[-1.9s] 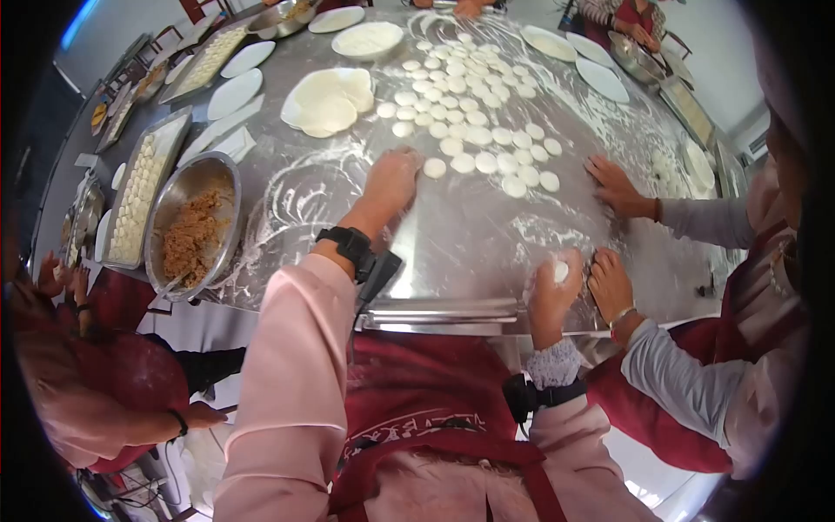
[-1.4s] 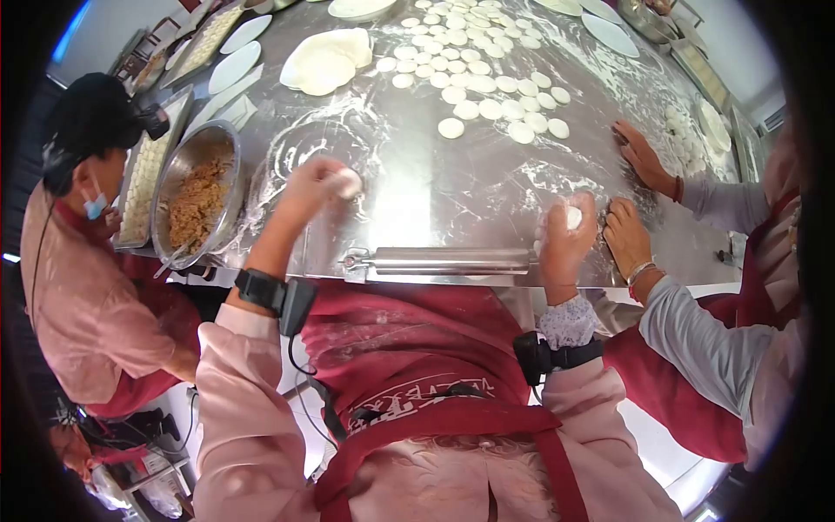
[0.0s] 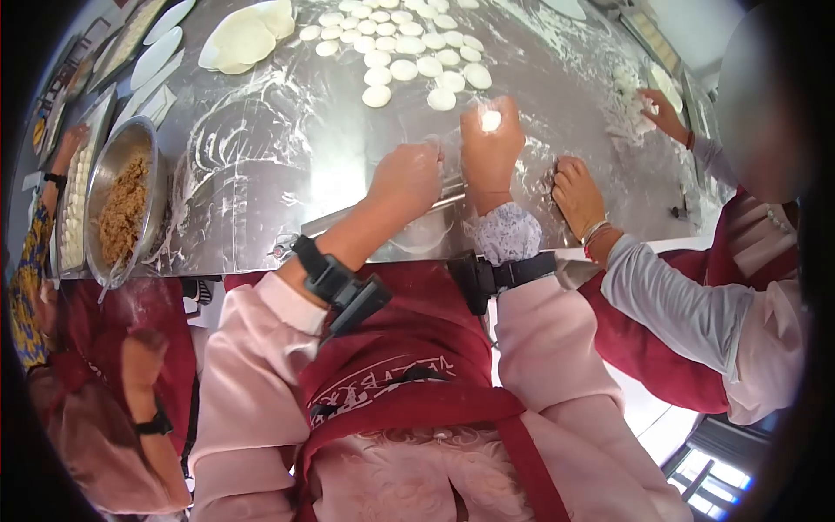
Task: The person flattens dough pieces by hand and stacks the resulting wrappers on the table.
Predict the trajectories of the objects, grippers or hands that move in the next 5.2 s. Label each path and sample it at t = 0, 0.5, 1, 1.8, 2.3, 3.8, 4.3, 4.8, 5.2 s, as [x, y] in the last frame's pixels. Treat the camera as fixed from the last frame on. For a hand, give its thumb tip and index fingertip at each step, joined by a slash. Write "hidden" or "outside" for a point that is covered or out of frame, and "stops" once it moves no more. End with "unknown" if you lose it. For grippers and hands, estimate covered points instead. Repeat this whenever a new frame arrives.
steel rolling pin with white handle: [404, 209] [403, 213] [411, 228] [414, 236] [412, 229] [415, 218] [405, 239] [390, 243] [408, 245]
white dough piece: [424, 224] [429, 210] [438, 197] [435, 202] [434, 202] [425, 216] [420, 200] [383, 146] [248, 36]
left hand: [441, 166]/[430, 165] [430, 161]/[426, 158] [434, 181]/[427, 176] [427, 190]/[421, 186] [433, 187]/[432, 185] [425, 184]/[427, 178] [414, 189]/[415, 181] [370, 125]/[358, 110] [353, 137]/[351, 106]
right hand: [479, 116]/[490, 124] [476, 118]/[487, 124] [494, 154]/[504, 163] [499, 167]/[507, 172] [492, 151]/[502, 158] [484, 133]/[498, 138] [500, 169]/[513, 174] [501, 180]/[510, 184] [500, 164]/[513, 168]

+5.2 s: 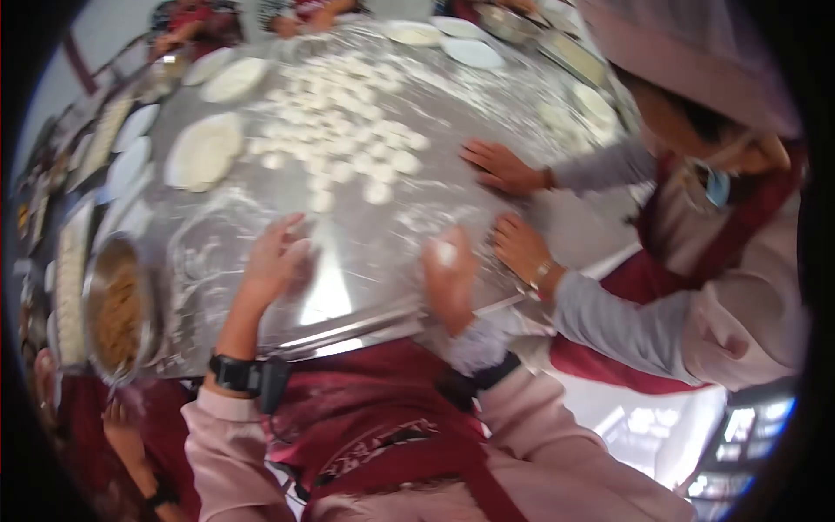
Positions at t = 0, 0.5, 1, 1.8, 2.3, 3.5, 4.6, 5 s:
steel rolling pin with white handle: [365, 331] [377, 309] [375, 310] [344, 309] [342, 313] [370, 315] [345, 281] [353, 317]
white dough piece: [321, 201] [321, 201] [321, 201] [321, 201] [306, 227] [372, 295] stops
left hand: [304, 247]/[298, 218] [327, 239]/[330, 197] [328, 246]/[336, 201] [276, 154]/[267, 132] [228, 223]/[217, 195] [411, 262]/[429, 231] [267, 70]/[265, 75] [408, 231]/[421, 208]

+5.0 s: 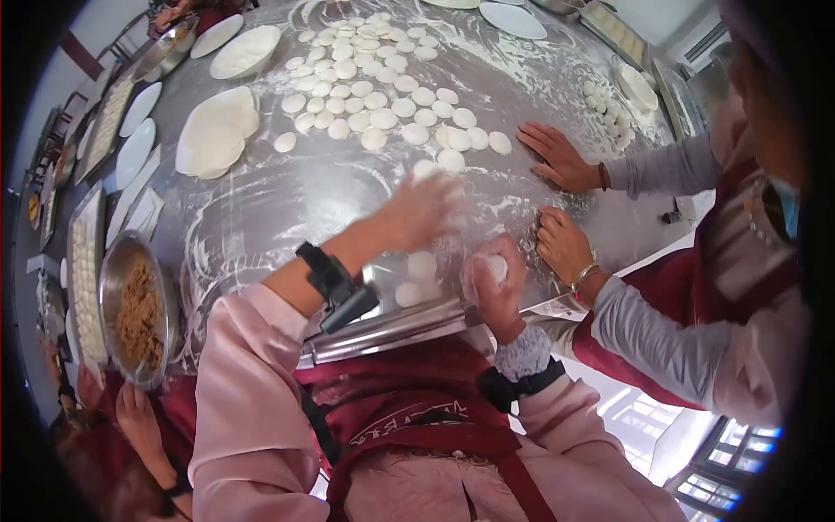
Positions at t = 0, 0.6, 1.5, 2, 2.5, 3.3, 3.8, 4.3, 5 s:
steel rolling pin with white handle: [391, 330] [400, 347] [412, 329] [402, 314] [411, 324] [409, 319] [408, 340] [413, 340] [409, 324]
white dough piece: [408, 295] [372, 300] [419, 303] [420, 307] [429, 288] [427, 300] [422, 290] [421, 287] [427, 294]
white dough piece: [425, 174] [399, 216] stops
left hand: [450, 227]/[464, 202] [370, 315]/[387, 300] [426, 285]/[420, 278] [424, 266]/[417, 261] [427, 270]/[421, 265] [424, 266]/[426, 256] [420, 280]/[421, 275] [413, 280]/[414, 271] [422, 282]/[421, 280]
right hand: [471, 259]/[477, 258] [476, 265]/[487, 266] [462, 238]/[476, 239] [453, 222]/[465, 224] [462, 235]/[475, 235] [459, 227]/[471, 226] [478, 261]/[489, 263] [480, 268]/[492, 269] [468, 239]/[481, 241]

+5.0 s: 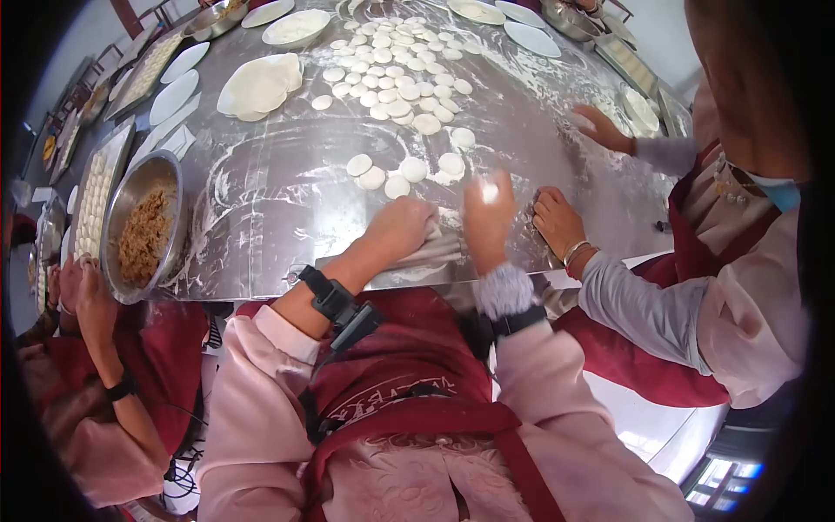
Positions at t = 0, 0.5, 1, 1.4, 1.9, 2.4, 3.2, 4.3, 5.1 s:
steel rolling pin with white handle: [411, 256] [407, 272] [409, 272] [404, 275] [388, 269] [399, 270] [407, 268] [434, 265] [413, 247]
white dough piece: [428, 248] [419, 242] [423, 241] [424, 241] [260, 85] stops
white dough piece: [397, 187] [397, 187] [397, 187] [397, 187] [397, 187] [374, 210] [435, 246] [472, 212] [430, 254]
left hand: [427, 222]/[427, 222] [417, 223]/[418, 217] [415, 226]/[417, 221] [409, 235]/[410, 220] [356, 157]/[363, 147] [380, 211]/[370, 202] [431, 231]/[426, 227] [472, 204]/[479, 198] [432, 217]/[428, 213]
right hand: [473, 182]/[484, 186] [480, 204]/[490, 209] [483, 212]/[494, 217] [485, 216]/[493, 221] [481, 201]/[491, 205] [481, 206]/[489, 208] [481, 206]/[492, 210] [485, 212]/[495, 216] [465, 167]/[477, 171]

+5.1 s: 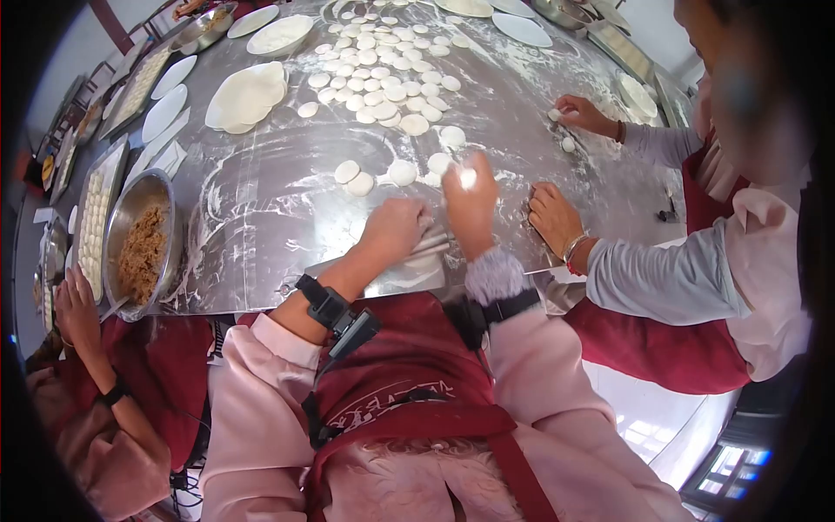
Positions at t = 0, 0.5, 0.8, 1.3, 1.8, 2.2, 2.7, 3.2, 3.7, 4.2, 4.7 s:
steel rolling pin with white handle: [402, 254] [397, 265] [385, 248] [389, 256] [395, 271] [395, 265] [397, 276] [390, 284] [380, 274] [385, 273] [397, 266]
white dough piece: [421, 258] [421, 241] [412, 260] [414, 260] [414, 246] [413, 247] [408, 246] [399, 247] [242, 103] stops
white dough piece: [346, 171] [346, 171] [346, 171] [346, 171] [346, 171] [346, 171] [346, 171] [346, 171] [347, 172] [372, 214] [391, 224]
left hand: [421, 221]/[418, 218] [413, 228]/[412, 225] [419, 221]/[426, 216] [412, 226]/[415, 222] [408, 228]/[412, 226] [407, 227]/[409, 222] [399, 234]/[403, 227] [399, 241]/[398, 225] [340, 164]/[348, 152] [364, 213]/[376, 196] [412, 238]/[408, 233]
right hand: [451, 169]/[463, 172] [462, 191]/[474, 196] [447, 161]/[457, 164] [453, 175]/[464, 178] [464, 199]/[476, 204] [462, 188]/[474, 191] [472, 209]/[482, 212] [475, 219]/[483, 221] [468, 203]/[476, 206] [467, 205]/[475, 208] [459, 188]/[472, 192]

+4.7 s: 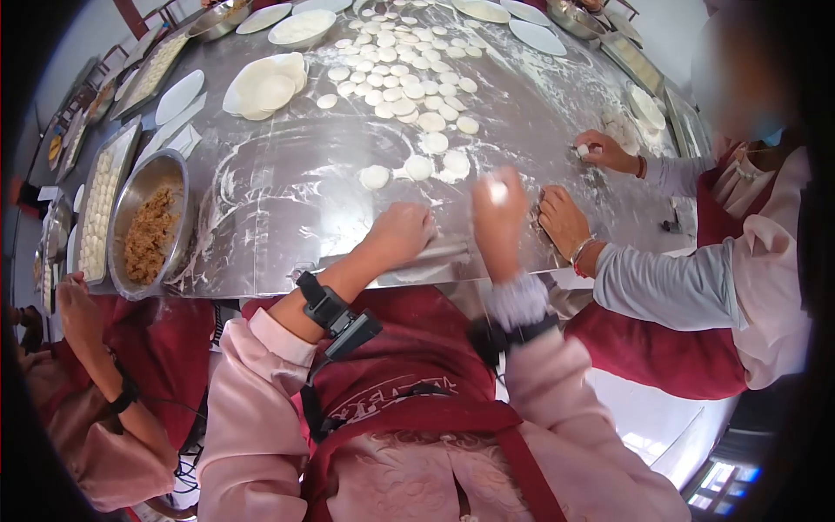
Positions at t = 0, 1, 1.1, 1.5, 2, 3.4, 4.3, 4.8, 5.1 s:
steel rolling pin with white handle: [412, 256] [403, 237] [410, 247] [409, 243] [410, 259] [409, 269] [415, 264] [395, 272] [386, 267]
white dough piece: [405, 217] [436, 239] [431, 246] [428, 248] [437, 232] [427, 237] [429, 235] [369, 157] [261, 85]
left hand: [427, 230]/[422, 226] [434, 207]/[426, 203] [432, 221]/[426, 215] [432, 211]/[427, 209] [427, 219]/[428, 215] [417, 218]/[419, 215] [423, 222]/[425, 215] [358, 144]/[350, 134] [316, 129]/[308, 113]
right hand: [476, 184]/[488, 188] [461, 153]/[475, 156] [472, 173]/[484, 178] [465, 163]/[479, 166] [480, 190]/[492, 195] [485, 207]/[497, 212] [486, 207]/[496, 208] [488, 215]/[496, 220] [486, 202]/[495, 205]

